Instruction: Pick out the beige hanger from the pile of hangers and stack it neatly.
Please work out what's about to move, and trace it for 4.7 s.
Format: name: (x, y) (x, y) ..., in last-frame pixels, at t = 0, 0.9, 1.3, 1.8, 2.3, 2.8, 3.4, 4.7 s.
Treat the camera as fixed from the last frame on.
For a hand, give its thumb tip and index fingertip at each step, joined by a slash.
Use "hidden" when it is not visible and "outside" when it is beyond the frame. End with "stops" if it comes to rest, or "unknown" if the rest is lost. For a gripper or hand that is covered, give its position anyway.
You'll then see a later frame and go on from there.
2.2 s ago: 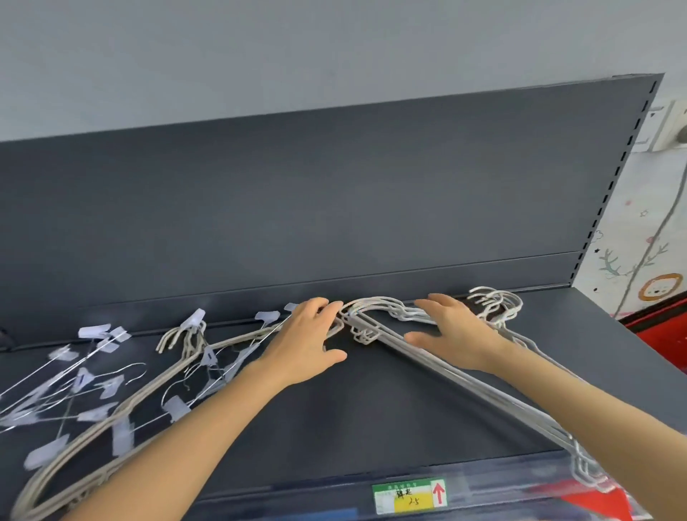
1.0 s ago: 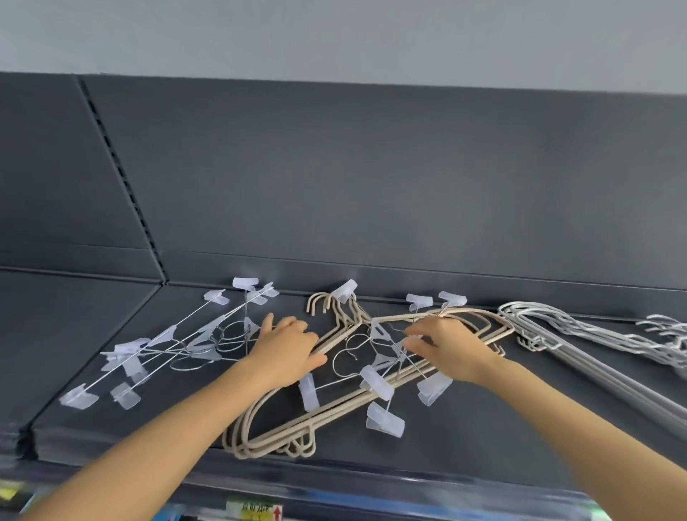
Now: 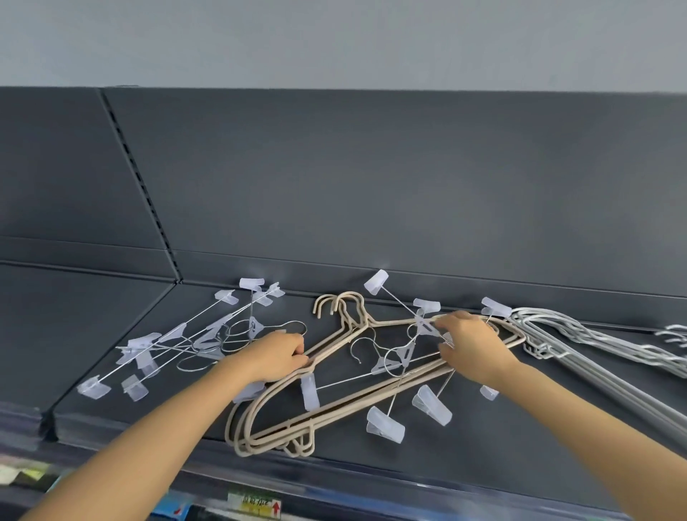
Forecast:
bunch of beige hangers: (363, 367) (369, 371) (376, 365) (379, 321) (367, 298) (351, 281) (333, 274) (326, 276)
wire hanger with clips: (462, 354) (470, 360) (470, 360) (470, 360) (470, 360) (443, 350) (437, 323) (438, 386)
wire hanger with clips: (426, 328) (351, 324) stops
left hand: (307, 355)/(297, 358) (256, 364)/(267, 368) (255, 369)/(251, 377) (295, 317)/(281, 325) (278, 291)/(263, 305) (239, 300)/(240, 305) (231, 292)/(229, 314) (231, 297)/(227, 323)
right hand: (447, 342)/(444, 335) (327, 350)/(308, 338) (341, 340)/(325, 336) (353, 305)/(338, 297) (389, 294)/(390, 245) (443, 327)/(451, 326) (437, 317)/(435, 315) (441, 365)/(443, 378)

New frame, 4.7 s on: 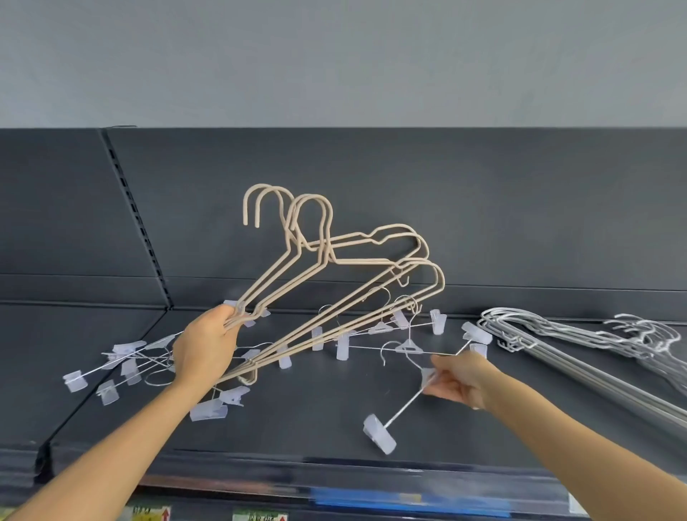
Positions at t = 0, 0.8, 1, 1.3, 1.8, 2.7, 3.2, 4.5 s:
bunch of beige hangers: (324, 286) (320, 279) (325, 281) (330, 276) (332, 272) (318, 270) (307, 239) (602, 337)
wire hanger with clips: (428, 381) (409, 375) stops
wire hanger with clips: (408, 348) (397, 316) (403, 323) (406, 348) stops
wire hanger with clips: (380, 329) (380, 329) (380, 329) (380, 329) (362, 321) (373, 339) stops
left hand: (236, 312)/(236, 335) (229, 309)/(218, 332) (234, 307)/(226, 330) (238, 303)/(232, 327) (238, 303)/(232, 325) (225, 302)/(236, 311) (223, 286)/(217, 308) (493, 293)/(473, 293)
right hand: (429, 363)/(431, 375) (409, 304)/(405, 309) (417, 308)/(413, 312) (410, 323)/(410, 329) (384, 287)/(383, 301) (391, 289)/(379, 283) (412, 263)/(420, 229) outside

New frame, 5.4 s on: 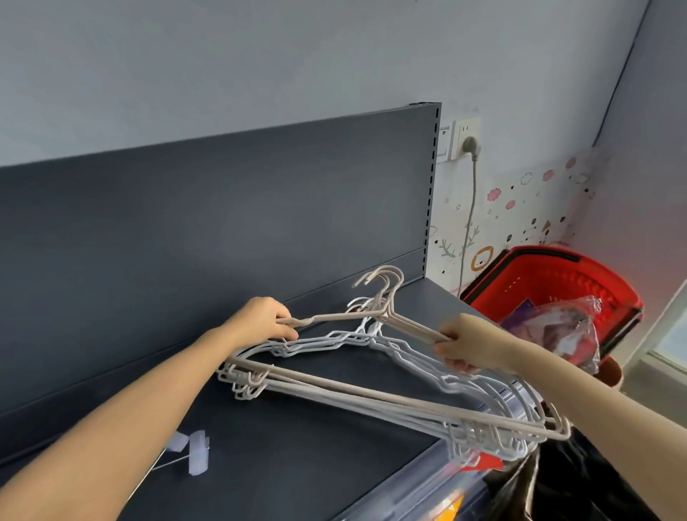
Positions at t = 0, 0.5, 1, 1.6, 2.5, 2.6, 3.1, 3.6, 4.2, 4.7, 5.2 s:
bunch of white hangers: (370, 367) (375, 374) (372, 373) (362, 353) (338, 338) (340, 338) (346, 332) stops
left hand: (299, 337)/(283, 338) (305, 357)/(312, 332) (296, 347)/(293, 337) (281, 337)/(274, 331) (296, 392)/(283, 319) (281, 377)/(283, 319) (320, 392)/(296, 310) (349, 383)/(309, 302) (330, 372)/(306, 301) (296, 348)/(307, 303) (342, 365)/(307, 308)
right hand: (439, 349)/(450, 362) (420, 377)/(431, 364) (413, 372)/(424, 363) (412, 339)/(422, 336) (404, 330)/(390, 316) (405, 328)/(391, 318) (393, 356)/(379, 292) (386, 367)/(373, 288) (392, 361)/(376, 288) (383, 349)/(375, 307) (390, 344)/(371, 305)

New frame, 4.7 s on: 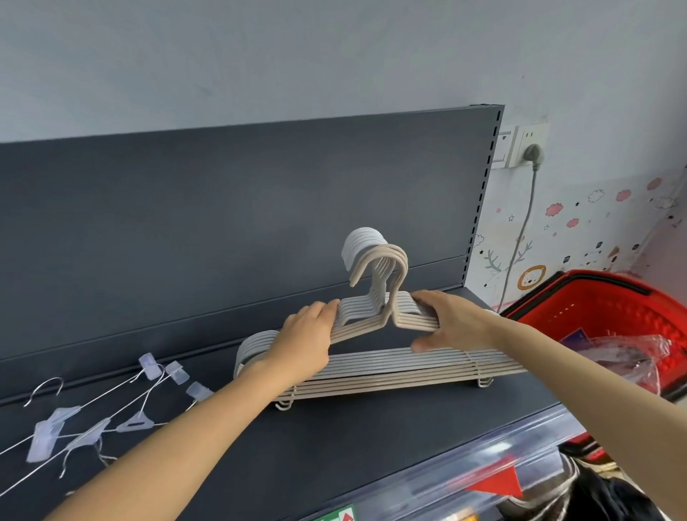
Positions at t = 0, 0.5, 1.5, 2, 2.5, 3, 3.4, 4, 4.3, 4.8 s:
bunch of beige hangers: (389, 344) (391, 341) (391, 339) (285, 386) outside hidden hidden hidden outside outside
bunch of white hangers: (376, 324) (380, 323) (377, 323) (268, 373) outside hidden hidden hidden outside outside
left hand: (322, 332)/(338, 290) (363, 355)/(337, 296) (324, 353)/(336, 311) (190, 423)/(210, 371) outside unknown
right hand: (406, 346)/(404, 304) (413, 341)/(400, 302) (423, 335)/(418, 310) (319, 374)/(319, 337) outside unknown

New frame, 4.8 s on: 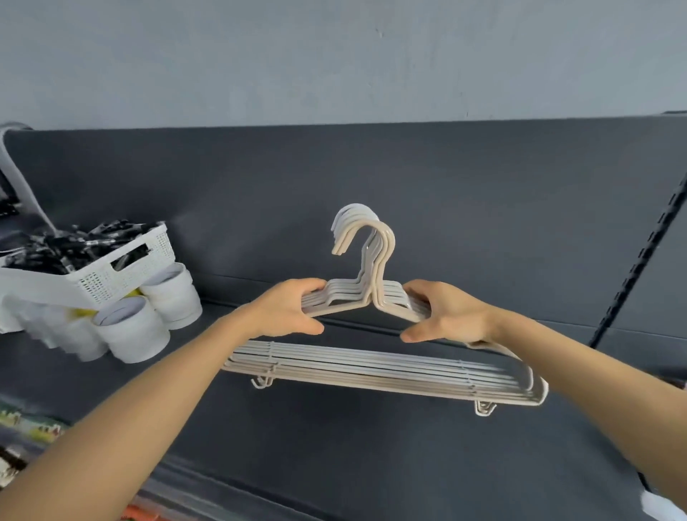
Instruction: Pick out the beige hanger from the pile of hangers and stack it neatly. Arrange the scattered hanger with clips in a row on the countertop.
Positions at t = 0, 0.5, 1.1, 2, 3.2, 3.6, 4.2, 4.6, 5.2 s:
bunch of beige hangers: (376, 335) (376, 324) (379, 325) (378, 322) (375, 321) (369, 315) (369, 315) (369, 315) hidden
bunch of white hangers: (370, 318) (371, 308) (375, 306) (374, 303) (375, 302) (371, 297) (371, 297) (371, 297) hidden
left hand: (326, 328)/(338, 291) (328, 307)/(344, 276) (336, 311)/(341, 267) (300, 319)/(281, 276) (289, 322)/(272, 269) (330, 333)/(319, 257) (471, 468)/(490, 381) outside outside
right hand: (400, 336)/(407, 311) (388, 323)/(399, 301) (385, 319)/(403, 287) (474, 317)/(479, 343) (502, 318)/(484, 333) (449, 320)/(479, 298) (562, 473)/(601, 429) outside outside

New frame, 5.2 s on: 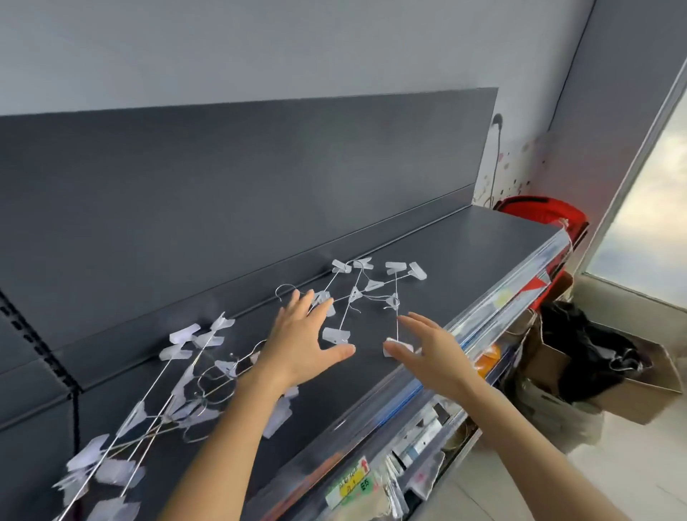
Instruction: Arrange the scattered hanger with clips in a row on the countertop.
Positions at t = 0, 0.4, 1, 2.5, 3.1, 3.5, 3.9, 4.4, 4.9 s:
wire hanger with clips: (374, 286) (374, 286) (373, 293) (377, 276) (394, 278) (395, 281) (393, 280) (392, 294) (385, 290)
wire hanger with clips: (355, 294) (355, 294) (360, 293) (358, 267) (359, 259) (384, 259) (381, 264) stops
left hand: (354, 342)/(330, 291) (366, 306)/(343, 277) (359, 304)/(366, 300) (358, 267)/(362, 273) (359, 260)/(361, 261) (384, 257)/(386, 261) (386, 264)/(383, 266) (379, 260)/(372, 258) (367, 251)/(372, 256)
right hand: (383, 341)/(393, 313) (394, 283)/(395, 272) (401, 282)/(399, 287) (390, 266)/(393, 270) (409, 262)/(409, 270) (410, 264)/(415, 273) (410, 263)/(409, 271) (407, 272)/(408, 278) (403, 275)/(400, 280)

